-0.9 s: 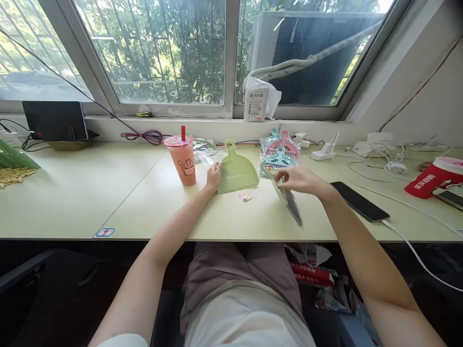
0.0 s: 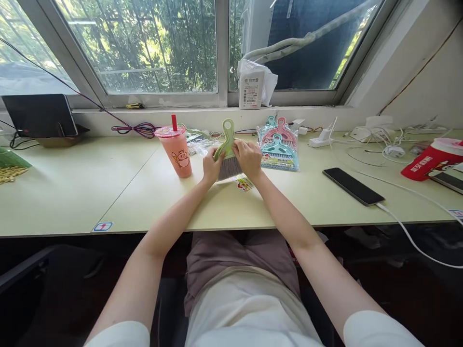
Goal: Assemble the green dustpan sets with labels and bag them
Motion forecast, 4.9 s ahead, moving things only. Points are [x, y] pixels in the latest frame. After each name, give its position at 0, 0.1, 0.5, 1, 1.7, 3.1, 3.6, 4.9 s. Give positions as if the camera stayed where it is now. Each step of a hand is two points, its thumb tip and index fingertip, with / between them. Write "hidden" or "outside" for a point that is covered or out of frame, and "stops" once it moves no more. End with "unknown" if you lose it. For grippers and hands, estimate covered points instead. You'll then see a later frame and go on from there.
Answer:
green dustpan: [228, 152] [227, 151] [231, 152] [235, 156] [235, 154] [218, 147] [215, 146] [226, 149]
green brush with grey bristles: [228, 156] [228, 155] [232, 157] [235, 160] [235, 158] [219, 149] [218, 148] [227, 150]
colorful paper label: [245, 184] [245, 184] [245, 184] [245, 184] [245, 184] [237, 183] [238, 186] [236, 154]
left hand: [224, 151]/[223, 152] [223, 150]/[222, 151] [223, 152]/[223, 152] [226, 153]/[226, 150] [228, 153]/[224, 156] [220, 155]/[211, 148] [219, 153]/[209, 148] [229, 153]/[222, 149]
right hand: [234, 147]/[234, 145] [235, 148]/[234, 144] [230, 143]/[236, 131] [228, 142]/[233, 142] [240, 138]/[241, 137] [238, 180]/[234, 179] [233, 187]/[233, 182] [238, 158]/[238, 157]

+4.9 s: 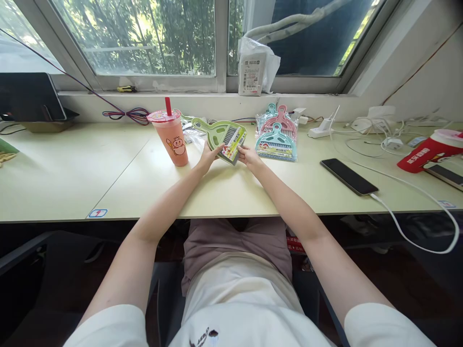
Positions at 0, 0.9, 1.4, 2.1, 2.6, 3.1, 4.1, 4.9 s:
green dustpan: [224, 138] [228, 134] [228, 135] [240, 131] [236, 133] [239, 132] [244, 128] [241, 133]
green brush with grey bristles: [224, 139] [229, 135] [229, 136] [241, 133] [237, 134] [240, 133] [245, 129] [242, 134]
colorful paper label: [233, 143] [238, 139] [238, 141] [249, 137] [244, 138] [248, 137] [252, 133] [249, 136]
clear plastic bag: [195, 139] [195, 139] [195, 139] [204, 142] [215, 158] [233, 169] [225, 153] [222, 149]
left hand: [226, 142]/[219, 137] [231, 152]/[219, 137] [229, 151]/[219, 138] [209, 156]/[212, 148] [219, 159]/[218, 151] [241, 173]/[241, 156] [214, 153]/[217, 161] [220, 157]/[219, 156]
right hand: [236, 148]/[236, 146] [241, 143]/[241, 142] [239, 143]/[239, 142] [251, 140]/[252, 138] [248, 141]/[249, 139] [251, 140]/[251, 138] stops

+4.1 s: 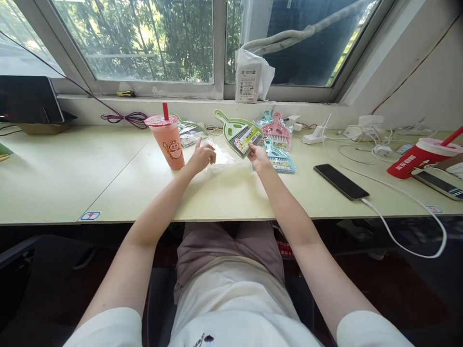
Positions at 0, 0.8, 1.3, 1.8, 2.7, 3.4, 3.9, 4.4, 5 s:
green dustpan: [239, 134] [237, 138] [232, 146] [235, 147] [235, 132] [228, 136] [232, 133] [236, 130] [231, 127]
green brush with grey bristles: [240, 135] [237, 139] [232, 147] [236, 147] [236, 134] [228, 137] [232, 134] [236, 131] [232, 129]
colorful paper label: [247, 139] [244, 141] [240, 145] [243, 145] [240, 140] [234, 141] [238, 137] [242, 133] [239, 133]
clear plastic bag: [219, 157] [217, 153] [205, 150] [205, 140] [204, 115] [210, 115] [206, 111] [205, 115] [217, 118]
left hand: [210, 158]/[212, 165] [216, 161]/[216, 160] [202, 158]/[202, 158] unknown
right hand: [248, 143]/[249, 140] [247, 144]/[247, 142] [244, 147]/[245, 144] [247, 146]/[247, 144] [242, 143]/[244, 140] [236, 144]/[239, 142] unknown

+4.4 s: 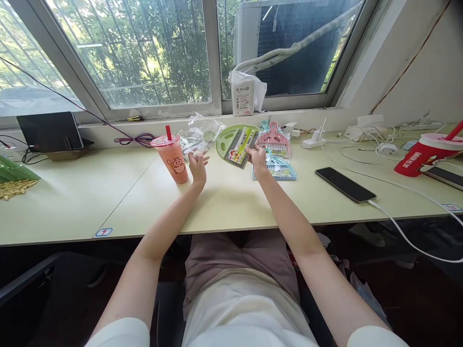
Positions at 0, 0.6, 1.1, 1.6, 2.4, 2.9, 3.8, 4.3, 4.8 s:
colorful paper label: [241, 145] [238, 145] [235, 149] [236, 149] [237, 162] [236, 161] [233, 156] [233, 157] [239, 154]
clear plastic bag: [205, 132] [216, 134] [220, 136] [221, 134] [231, 140] [232, 141] [228, 143] [233, 146] [237, 147]
left hand: [201, 151]/[200, 150] [225, 161]/[227, 161] [226, 156]/[225, 155] [221, 156]/[213, 149] [233, 167]/[220, 157] [232, 165]/[220, 156] unknown
right hand: [242, 145]/[244, 145] [239, 147]/[242, 145] [236, 149]/[239, 148] [233, 150]/[238, 149] [247, 150]/[250, 149] [247, 148]/[250, 149] [237, 154]/[243, 152] [239, 156]/[245, 156] [245, 158]/[250, 157]

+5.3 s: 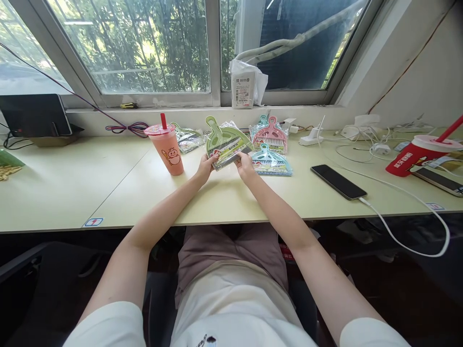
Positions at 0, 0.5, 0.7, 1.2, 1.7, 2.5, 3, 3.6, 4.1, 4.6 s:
green dustpan: [225, 143] [224, 142] [225, 142] [217, 148] [216, 149] [220, 146] [223, 146] [224, 146] [228, 151] [231, 139]
green brush with grey bristles: [226, 146] [225, 145] [226, 145] [217, 150] [217, 151] [221, 148] [223, 148] [225, 148] [228, 153] [232, 142]
colorful paper label: [229, 151] [228, 150] [229, 150] [220, 154] [219, 154] [224, 152] [226, 152] [227, 151] [229, 157] [232, 148]
clear plastic bag: [226, 142] [226, 142] [227, 142] [219, 149] [217, 150] [222, 148] [223, 147] [225, 147] [228, 153] [231, 141]
left hand: [220, 155]/[217, 152] [221, 155]/[216, 151] [221, 156]/[217, 151] [206, 156]/[205, 154] unknown
right hand: [235, 153]/[239, 151] [234, 153]/[238, 151] [234, 152]/[238, 150] [243, 148]/[241, 138] [235, 155]/[239, 149] [237, 149]/[238, 148] [240, 143]/[240, 142] [242, 142]/[241, 141] [240, 148]/[246, 140] [246, 140]/[248, 142]

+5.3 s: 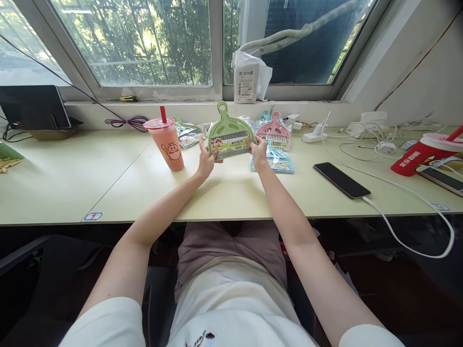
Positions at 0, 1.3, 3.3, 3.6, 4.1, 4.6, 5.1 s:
green dustpan: [229, 134] [227, 130] [269, 153] [276, 147] [274, 136] [272, 141] [279, 143]
green brush with grey bristles: [230, 137] [228, 134] [270, 155] [276, 150] [274, 139] [272, 144] [280, 146]
colorful paper label: [231, 145] [228, 144] [270, 163] [275, 160] [274, 148] [270, 152] [283, 155]
clear plastic bag: [229, 135] [227, 132] [270, 154] [276, 148] [274, 137] [272, 142] [279, 144]
left hand: [220, 149]/[205, 133] [226, 154]/[213, 146] unknown
right hand: [244, 135]/[244, 136] [237, 137]/[240, 132] [275, 162]/[282, 157] [284, 155]/[291, 144] [285, 146]/[293, 140] [282, 149]/[291, 142] [253, 153]/[246, 152]

